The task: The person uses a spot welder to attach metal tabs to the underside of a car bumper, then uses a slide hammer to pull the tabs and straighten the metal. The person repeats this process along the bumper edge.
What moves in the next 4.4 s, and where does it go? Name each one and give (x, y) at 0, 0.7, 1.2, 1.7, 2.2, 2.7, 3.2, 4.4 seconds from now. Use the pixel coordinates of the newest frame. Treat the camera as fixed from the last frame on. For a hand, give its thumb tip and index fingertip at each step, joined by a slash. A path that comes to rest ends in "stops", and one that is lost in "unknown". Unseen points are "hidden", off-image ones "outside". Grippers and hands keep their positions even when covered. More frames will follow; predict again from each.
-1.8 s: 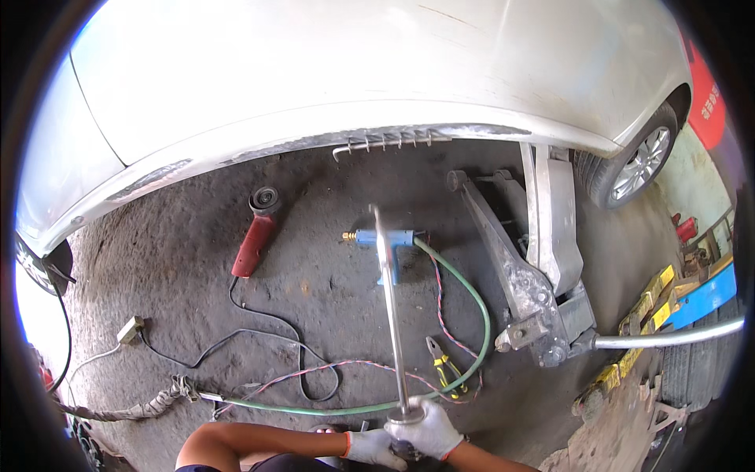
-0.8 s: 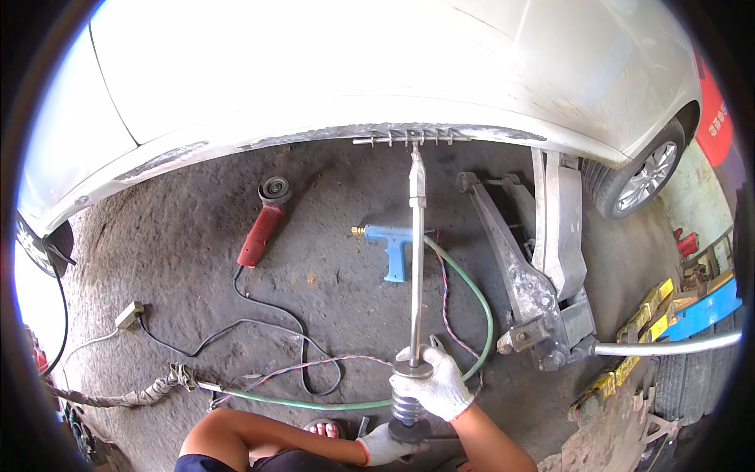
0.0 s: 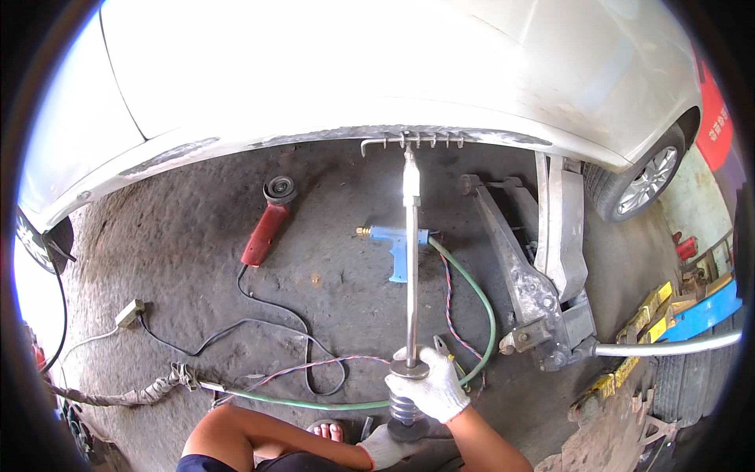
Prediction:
steel slide hammer: (412, 301) (408, 286) (410, 305) (355, 344) (358, 343) (358, 344) (352, 311) (352, 311)
L-shaped metal rod: (415, 139) (415, 139) (415, 139) (415, 139) (365, 145) (314, 321) (342, 358) hidden
left hand: (422, 448)/(421, 426) (422, 428)/(421, 419) (423, 432)/(416, 430) (350, 194)/(331, 173) (317, 160)/(327, 164) (286, 321)/(287, 323) (323, 338)/(315, 337) (343, 317)/(367, 327)
right hand: (389, 381)/(399, 363) (387, 284)/(396, 277) (387, 376)/(407, 365) (378, 392)/(395, 386) (381, 394)/(400, 375) (377, 396)/(399, 374) (472, 197)/(456, 204) (354, 346)/(361, 342)

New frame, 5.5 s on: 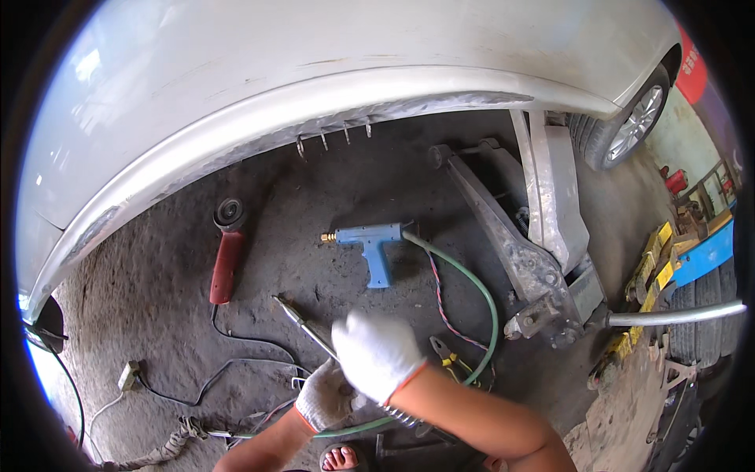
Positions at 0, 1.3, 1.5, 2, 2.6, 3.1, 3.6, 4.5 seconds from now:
metal washer tab: (301, 147) (301, 147) (301, 147) (301, 147) (301, 147) (301, 147) (301, 147) (321, 142)
left hand: (335, 361)/(357, 363) (340, 353)/(362, 358) (333, 353)/(332, 371) (343, 363)/(338, 386) (332, 347)/(346, 354) (333, 354)/(337, 365) (317, 343)/(342, 343) (322, 353)/(329, 370)
right hand: (349, 336)/(355, 334) (339, 379)/(347, 376) (336, 326)/(337, 324) (359, 117)/(355, 146) (333, 362)/(341, 351) (335, 125)/(326, 149) (325, 329)/(331, 326) (314, 160)/(328, 170)

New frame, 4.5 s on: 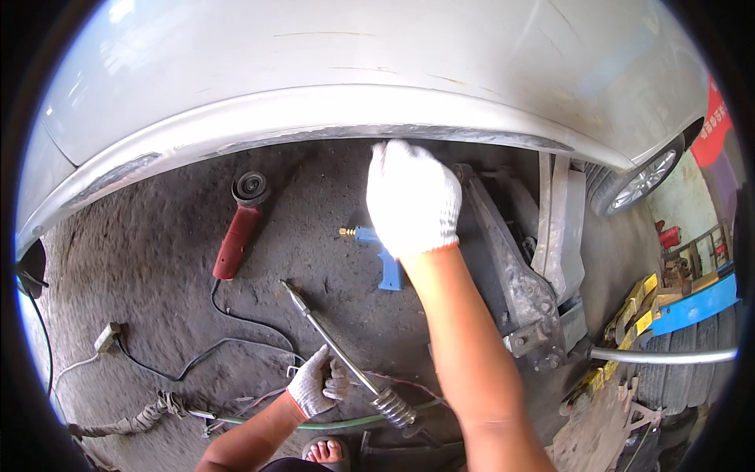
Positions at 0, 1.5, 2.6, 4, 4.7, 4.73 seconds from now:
blue spot welder gun: (380, 244) (393, 237) (523, 284) (540, 252) (528, 262) (527, 261)
metal washer tab: (387, 143) hidden (508, 180) (494, 141) stops
left hand: (326, 346)/(331, 364) (302, 356)/(311, 354) (492, 175)/(496, 181) (475, 143)/(487, 152) stops
right hand: (376, 158)/(386, 170) (381, 262)/(403, 256) (507, 298)/(499, 283) (509, 259)/(514, 243) (499, 272)/(510, 258) (498, 272)/(510, 258)

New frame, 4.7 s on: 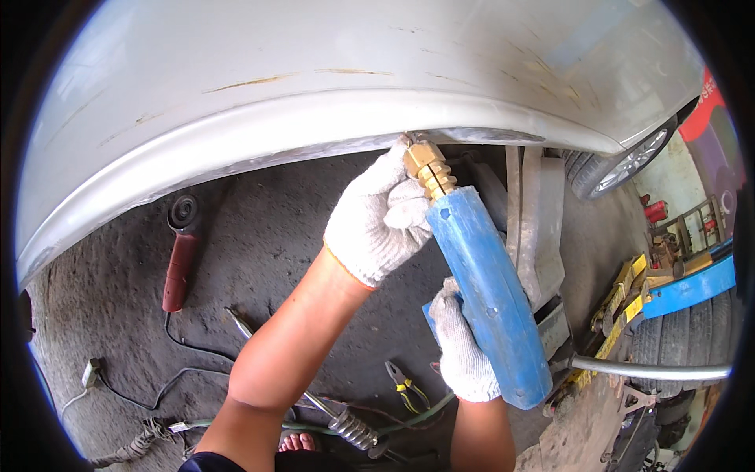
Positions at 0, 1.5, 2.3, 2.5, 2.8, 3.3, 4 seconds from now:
blue spot welder gun: (484, 289) (514, 339) (490, 341) (530, 328) (520, 285) (524, 281) (528, 282)
metal washer tab: hidden (475, 340) (454, 305) (464, 223) (437, 157) (433, 141) (435, 140)
left hand: (391, 142)/(408, 152) (450, 330)/(450, 327) (436, 293)/(440, 295) (444, 216)/(448, 228) (427, 156)/(439, 158) (419, 145)/(436, 152) (420, 147)/(437, 152)
right hand: (440, 310)/(461, 286) (471, 363)/(466, 353) (447, 369)/(447, 342) (494, 358)/(488, 322) (469, 306)/(472, 283) (471, 300)/(479, 286) (480, 314)/(480, 285)

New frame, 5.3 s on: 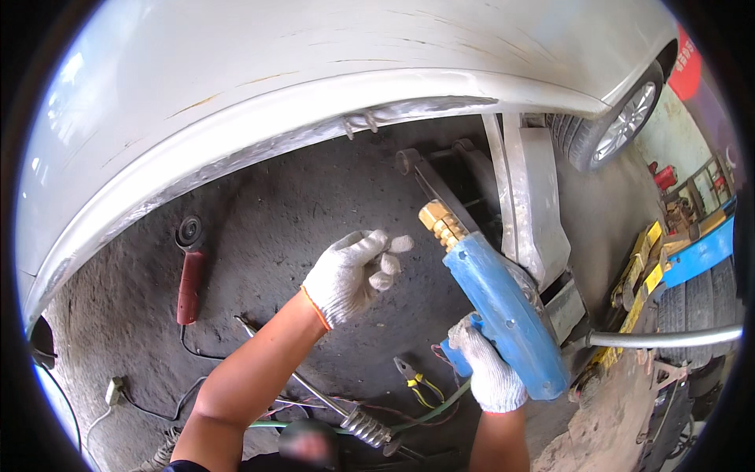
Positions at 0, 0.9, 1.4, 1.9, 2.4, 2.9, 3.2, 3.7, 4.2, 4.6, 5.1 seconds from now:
blue spot welder gun: (501, 313) (514, 336) (546, 320) (483, 332) (486, 323) (527, 262) (507, 237) (508, 237) (506, 241) (507, 241) (514, 252)
metal washer tab: hidden (422, 240) (454, 293) (432, 276) (410, 259) (412, 137) (399, 115) (390, 113) stops
left hand: (376, 232)/(387, 235) (407, 235)/(419, 233) (444, 291)/(444, 290) (423, 329)/(428, 311) (406, 262)/(409, 261) (410, 146)/(419, 147) (389, 125)/(408, 132) (391, 133)/(394, 137) (393, 133)/(386, 143) (391, 134)/(382, 145) (389, 144)/(416, 149)
right hand: (458, 334)/(464, 323) (471, 357)/(469, 348) (495, 346)/(496, 309) (446, 370)/(442, 365) (444, 346)/(444, 322) (481, 289)/(481, 268) (459, 261)/(463, 241) (452, 262)/(464, 238) (449, 264)/(457, 244) (450, 263)/(461, 241) (457, 275)/(461, 266)

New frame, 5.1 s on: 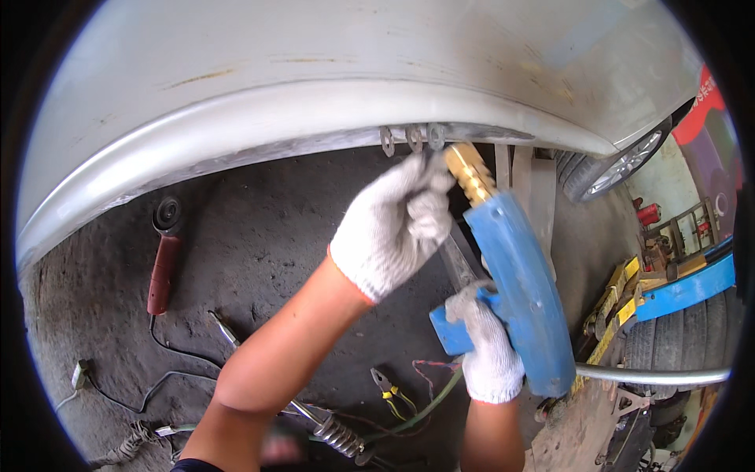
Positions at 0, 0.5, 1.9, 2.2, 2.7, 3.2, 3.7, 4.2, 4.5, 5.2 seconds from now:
blue spot welder gun: (519, 290) (527, 343) (501, 347) (502, 348) (464, 347) (508, 302) (528, 282) (525, 272) (522, 278) (524, 279)
metal washer tab: hidden (397, 301) (413, 320) (415, 325) (435, 293) (453, 261) (434, 153) (451, 136) stops
bunch of metal washers: hidden (390, 304) (394, 340) (394, 344) hidden hidden hidden hidden hidden hidden
left hand: (411, 159)/(438, 170) (394, 275)/(421, 280) (390, 312)/(429, 299) (405, 319)/(434, 301) (398, 279)/(412, 281) (444, 261)/(444, 261) (419, 150)/(428, 161) (428, 139)/(434, 159) (432, 148)/(422, 168) (432, 146)/(424, 168)
right hand: (461, 307)/(463, 296) (480, 357)/(488, 333) (462, 373)/(460, 367) (459, 376)/(456, 369) (431, 380)/(433, 369) (473, 326)/(465, 299) (485, 303)/(483, 282) (476, 292)/(476, 270) (465, 296)/(472, 270) (465, 296)/(472, 279)

